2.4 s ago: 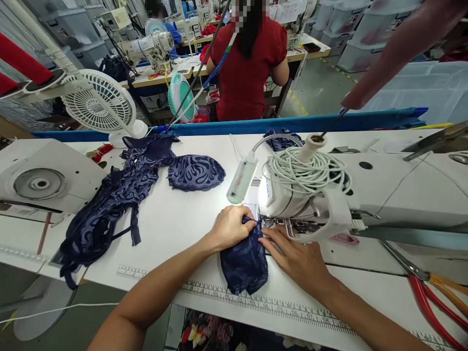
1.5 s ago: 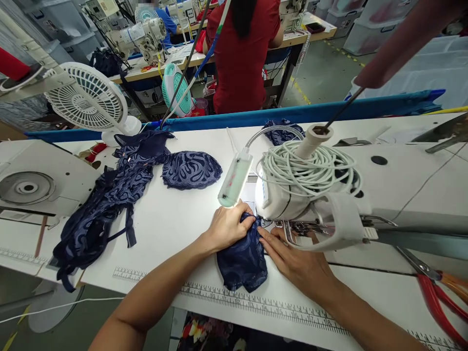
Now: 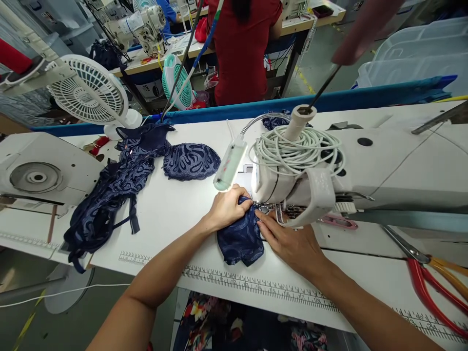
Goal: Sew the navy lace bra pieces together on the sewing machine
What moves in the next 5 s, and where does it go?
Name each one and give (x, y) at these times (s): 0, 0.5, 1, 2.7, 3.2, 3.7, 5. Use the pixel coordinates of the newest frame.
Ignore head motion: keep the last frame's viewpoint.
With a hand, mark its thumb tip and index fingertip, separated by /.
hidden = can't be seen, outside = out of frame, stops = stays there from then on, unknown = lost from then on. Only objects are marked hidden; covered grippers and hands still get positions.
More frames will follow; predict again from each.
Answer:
navy lace bra cup piece: (241, 237) (240, 236) (239, 240) hidden hidden (235, 290) (237, 324)
right hand: (270, 223)/(262, 218) (290, 216)/(283, 221) unknown

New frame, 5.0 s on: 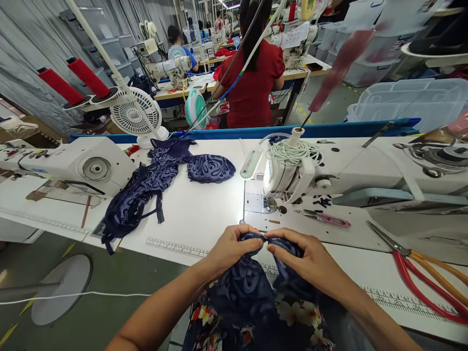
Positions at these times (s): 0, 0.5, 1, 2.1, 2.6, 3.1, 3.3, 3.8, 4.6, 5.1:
navy lace bra cup piece: (256, 283) (239, 272) (222, 221) (211, 192) stops
navy bra band with straps: hidden hidden hidden hidden (136, 195) (135, 180) (151, 187) (196, 215) (224, 224) (246, 229)
left hand: (268, 240)/(265, 241) (247, 233)/(247, 236) (202, 216)/(207, 210) (158, 173)/(161, 171) (136, 162)/(132, 164) (98, 127)/(100, 127) (132, 158)/(131, 158) (208, 211)/(202, 190) (244, 220)/(230, 201) (204, 198)/(208, 195)
right hand: (270, 244)/(267, 239) (250, 233)/(254, 239) (233, 222)/(236, 221) unknown

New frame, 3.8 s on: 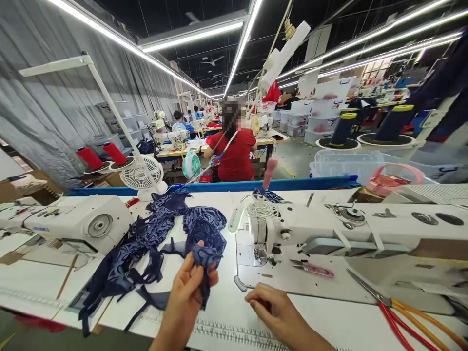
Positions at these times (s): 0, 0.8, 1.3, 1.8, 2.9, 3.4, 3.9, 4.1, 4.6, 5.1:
navy bra band with straps: (192, 270) (217, 280) (237, 285) (253, 292) (264, 295) (263, 295) (261, 293) (261, 290) (264, 295) (264, 293)
left hand: (202, 264)/(197, 244) (234, 273)/(222, 254) (198, 252)/(202, 248) (192, 277)/(192, 264) outside/(270, 305) (284, 347)/(268, 304) (277, 340)/(267, 301) (274, 334)/(267, 301) (266, 320)/(262, 298) (271, 329)/(264, 297)
right hand: (252, 300)/(249, 307) (246, 291)/(241, 280) (272, 284)/(275, 300) (290, 308)/(298, 324) unknown

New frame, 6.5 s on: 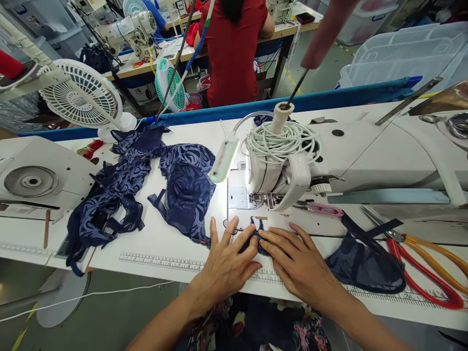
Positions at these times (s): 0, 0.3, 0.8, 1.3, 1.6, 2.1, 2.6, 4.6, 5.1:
navy bra band with straps: (258, 235) (255, 235) (264, 243) (264, 247) (268, 248) (272, 252) (258, 246) (254, 260) (258, 255)
red and yellow handled scissors: (397, 239) (397, 239) (397, 239) (397, 239) (397, 239) (397, 239) (397, 239) (397, 239) (347, 252)
left hand: (259, 264)/(258, 241) (252, 246)/(249, 232) (249, 243)/(252, 249) (264, 244)/(258, 254) (272, 251)/(262, 258) (273, 256)/(259, 243) (256, 246)/(252, 252) (253, 248)/(249, 255) (262, 247)/(258, 250)
right hand: (278, 254)/(258, 243) (276, 254)/(258, 244) (272, 246)/(269, 224) (273, 247)/(267, 225) (273, 249)/(269, 228) (270, 252)/(264, 228) (264, 243)/(257, 230) (314, 247)/(306, 242) unknown

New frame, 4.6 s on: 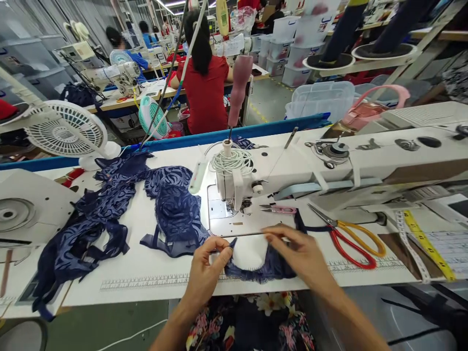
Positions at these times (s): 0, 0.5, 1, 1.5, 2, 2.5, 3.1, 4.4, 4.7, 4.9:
navy bra band with straps: (231, 255) (233, 249) (235, 249) (232, 252) (235, 243) (240, 239) (236, 244) (221, 303) (223, 308) (223, 311)
red and yellow handled scissors: (336, 227) (305, 244) (277, 258) (271, 257) (270, 251) (287, 244) (318, 264) hidden (297, 343) (277, 330)
left hand: (229, 245)/(228, 253) (235, 241)/(233, 246) (236, 248)/(235, 252) (234, 251)/(231, 256) (233, 240)/(234, 239) (194, 256)/(194, 237) (244, 308)/(239, 263) (230, 300)/(239, 306) (232, 314)/(232, 309) (232, 318)/(233, 317)

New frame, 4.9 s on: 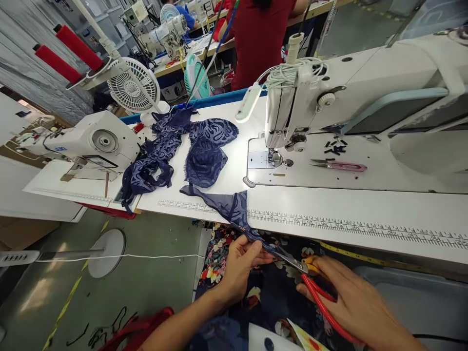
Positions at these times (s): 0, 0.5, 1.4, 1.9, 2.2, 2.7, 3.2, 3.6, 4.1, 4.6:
navy bra band with straps: (254, 237) (259, 235) (266, 230) (265, 230) (249, 194) (236, 178) (239, 176) (252, 180) (255, 183) (258, 185)
red and yellow handled scissors: (308, 271) (295, 263) (293, 266) (328, 268) (315, 236) (309, 208) (346, 181) (303, 248) (351, 234) (342, 232)
left hand: (263, 241)/(263, 245) (269, 242)/(273, 241) (274, 238)/(275, 245) (273, 234)/(278, 237) (252, 195)/(253, 196) (201, 177)/(201, 173) (202, 172)/(201, 169) (280, 197)/(292, 215) (298, 203)/(296, 208) (307, 207)/(301, 216)
right hand: (303, 282)/(310, 268) (290, 273)/(304, 275) (281, 272)/(300, 285) (306, 274)/(312, 267) (296, 245)/(306, 245) (295, 214)/(309, 216) (315, 195)/(324, 199) (318, 241)/(311, 243) (343, 244)/(356, 241) (338, 247)/(349, 237)

